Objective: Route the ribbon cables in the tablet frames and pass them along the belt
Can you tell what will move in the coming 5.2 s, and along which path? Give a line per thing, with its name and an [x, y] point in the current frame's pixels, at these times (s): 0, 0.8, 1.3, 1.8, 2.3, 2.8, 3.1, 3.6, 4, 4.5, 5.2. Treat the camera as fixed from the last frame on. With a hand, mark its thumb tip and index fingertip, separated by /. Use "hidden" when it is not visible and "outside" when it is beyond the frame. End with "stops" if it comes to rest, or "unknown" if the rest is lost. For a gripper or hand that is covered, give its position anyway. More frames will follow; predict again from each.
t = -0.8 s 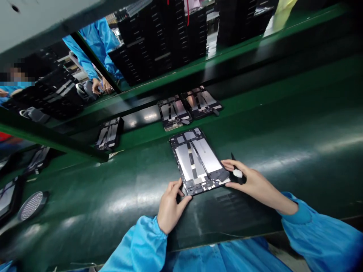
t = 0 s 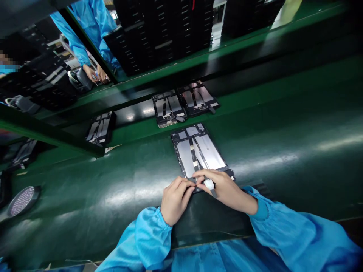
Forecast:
black tweezers with white wrap: [210, 186] [209, 188] [208, 191] [208, 192] [210, 192] [231, 189] [229, 189] [236, 185] [227, 194] [233, 179] [233, 182]
left hand: [193, 189]/[194, 185] [196, 192]/[197, 190] [193, 194]/[195, 190] [186, 199]/[195, 190] [187, 198]/[197, 191] [192, 198]/[200, 189] [191, 198]/[200, 189] [190, 198]/[200, 191] [191, 198]/[199, 192] [204, 219]/[211, 212] [208, 218]/[214, 211]
right hand: [199, 183]/[192, 178] [199, 186]/[192, 180] [204, 186]/[190, 181] [207, 187]/[190, 180] [206, 187]/[192, 180] [217, 187]/[207, 182] [215, 187]/[210, 188] [219, 183]/[213, 184] [214, 194]/[207, 193] [216, 184]/[217, 187] [219, 185]/[223, 190]

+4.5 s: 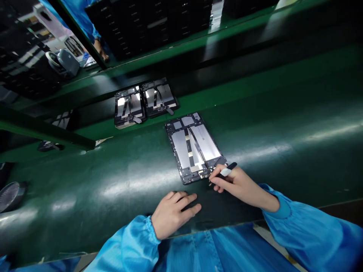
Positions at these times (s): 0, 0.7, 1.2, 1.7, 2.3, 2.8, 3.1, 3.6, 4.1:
black tweezers with white wrap: [225, 173] [224, 176] [203, 154] [203, 155] [203, 155] [217, 157] [218, 156] stops
left hand: [194, 210]/[201, 204] [199, 210]/[204, 203] [186, 189]/[191, 183] [187, 188]/[192, 183] [186, 189]/[194, 181] [186, 188]/[194, 180] [187, 187]/[195, 180] [189, 187]/[197, 179] [192, 187]/[200, 177]
right hand: [207, 178]/[209, 180] [210, 179]/[214, 184] [192, 163]/[198, 164] [192, 163]/[198, 165] [192, 163]/[197, 165] [206, 163]/[209, 167] [205, 164]/[209, 165] [205, 164]/[208, 165] [207, 161]/[211, 164]

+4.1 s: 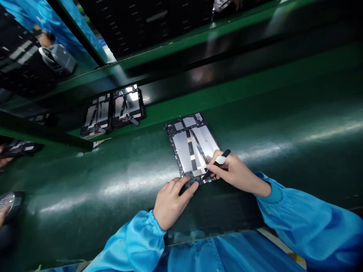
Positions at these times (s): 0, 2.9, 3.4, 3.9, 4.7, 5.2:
open tablet frame with ribbon cables: [195, 147] [151, 98] stops
open tablet frame with ribbon cables: [128, 106] [214, 126] [220, 120] [212, 138] [206, 144] [200, 150]
black tweezers with white wrap: [220, 161] [241, 152] [252, 143] [221, 169] [219, 174] [218, 176]
right hand: [206, 167]/[210, 169] [230, 174]/[225, 140] [237, 159]/[233, 136] [213, 167]/[203, 160] [206, 174]/[201, 168] unknown

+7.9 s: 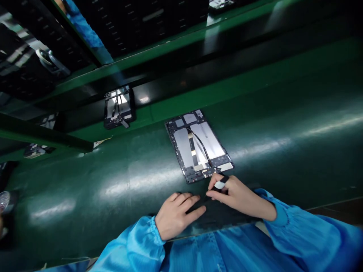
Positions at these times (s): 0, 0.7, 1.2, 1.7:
black tweezers with white wrap: [220, 184] [210, 155] [202, 153] [201, 153]
left hand: [196, 213]/[206, 207] [189, 192]/[192, 187] [188, 187]/[190, 182] [185, 189]/[194, 182]
right hand: [207, 190]/[211, 192] [197, 167]/[204, 165] [189, 166]/[196, 166] [188, 166]/[195, 165]

